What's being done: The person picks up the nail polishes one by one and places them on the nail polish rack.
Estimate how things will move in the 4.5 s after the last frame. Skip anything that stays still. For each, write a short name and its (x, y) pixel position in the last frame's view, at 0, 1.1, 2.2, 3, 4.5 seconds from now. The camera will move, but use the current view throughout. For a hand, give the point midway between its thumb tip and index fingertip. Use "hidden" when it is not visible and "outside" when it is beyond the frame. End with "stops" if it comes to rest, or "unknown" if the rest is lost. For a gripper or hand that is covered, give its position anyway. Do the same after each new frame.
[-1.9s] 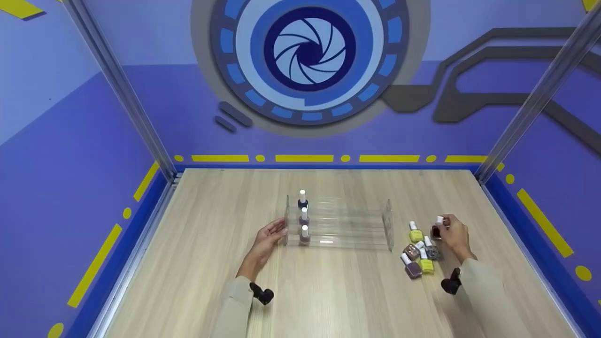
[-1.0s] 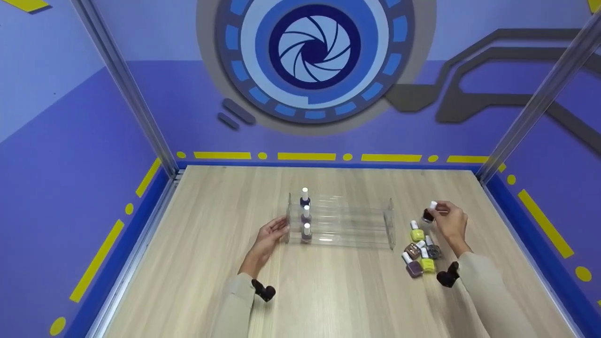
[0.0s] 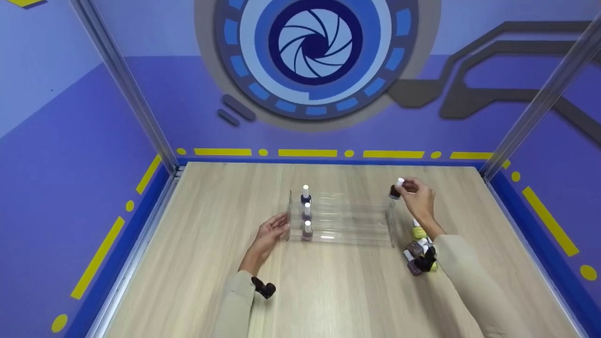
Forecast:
black nail polish bottle: (396, 190) (352, 197) (347, 200) stops
right hand: (401, 187) (357, 197) (360, 195) (425, 215) (437, 243)

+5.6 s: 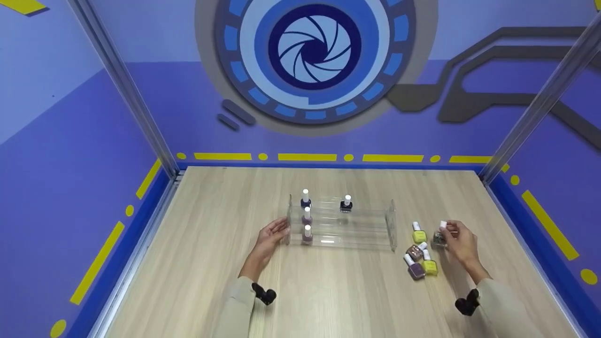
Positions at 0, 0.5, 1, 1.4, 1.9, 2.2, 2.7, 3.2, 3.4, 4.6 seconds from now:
silver glitter nail polish bottle: (439, 236) (432, 226) (414, 220) (400, 214) (380, 212) (371, 212) (353, 217) (347, 221) stops
right hand: (446, 228) (439, 221) (422, 215) (406, 210) (386, 208) (376, 210) (358, 216) (352, 221) (351, 221) (421, 237)

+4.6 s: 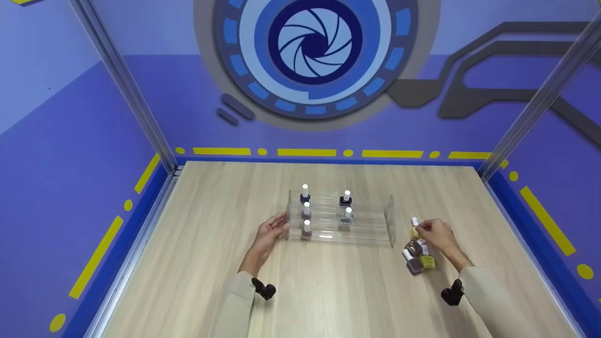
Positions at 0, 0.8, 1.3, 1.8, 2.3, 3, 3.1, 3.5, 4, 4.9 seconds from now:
bronze glitter nail polish bottle: (413, 247) (406, 242) (403, 235) (401, 235) (402, 235) (407, 234) (407, 232) (405, 227) (405, 222) (398, 211)
right hand: (420, 233) (413, 239) (406, 234) (416, 239) (411, 234) (414, 231) (413, 228) (411, 221) (411, 216) (402, 206)

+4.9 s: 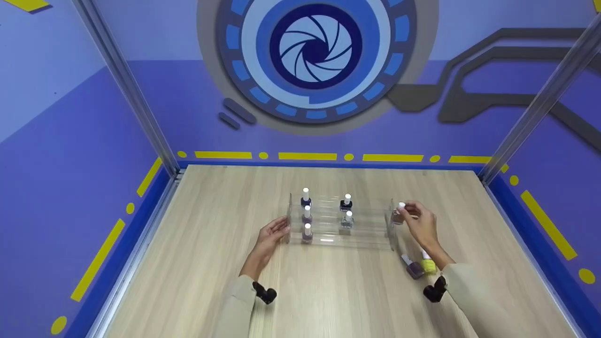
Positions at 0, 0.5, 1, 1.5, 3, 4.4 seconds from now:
bronze glitter nail polish bottle: (398, 215) (377, 219) (363, 224) (353, 230) (346, 238) (346, 238)
right hand: (403, 210) (382, 216) (367, 223) (356, 230) (399, 209) (427, 232)

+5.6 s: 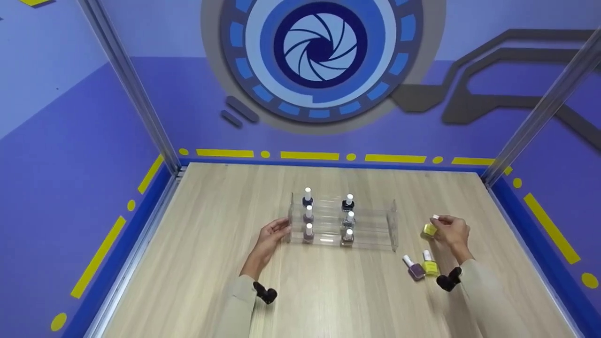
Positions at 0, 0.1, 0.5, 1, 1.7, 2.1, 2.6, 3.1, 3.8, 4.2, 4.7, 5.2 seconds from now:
yellow nail polish bottle: (430, 228) (431, 226) (428, 216) (413, 208) (395, 201) (388, 201) (384, 203) stops
right hand: (436, 223) (436, 221) (433, 211) (418, 204) (400, 198) (394, 197) (390, 200) (386, 203) (384, 204) (402, 205) (411, 235) (407, 252)

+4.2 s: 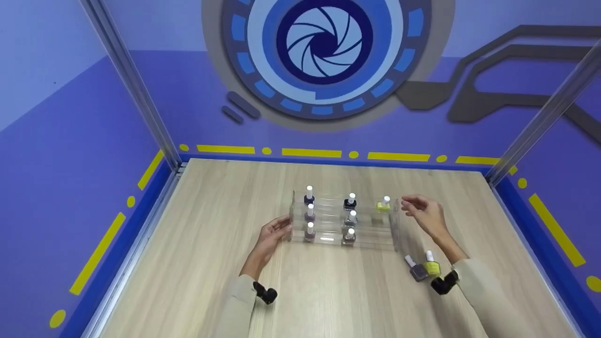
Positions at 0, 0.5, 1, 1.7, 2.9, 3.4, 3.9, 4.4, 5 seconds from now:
purple nail polish bottle: (417, 270) (417, 270) (417, 270) (417, 270) (411, 245) (413, 242) (422, 229) (415, 218) (400, 217)
right hand: (406, 205) (414, 235) (409, 252) (406, 258) (414, 236) (416, 232) (427, 223) (420, 213) (403, 212)

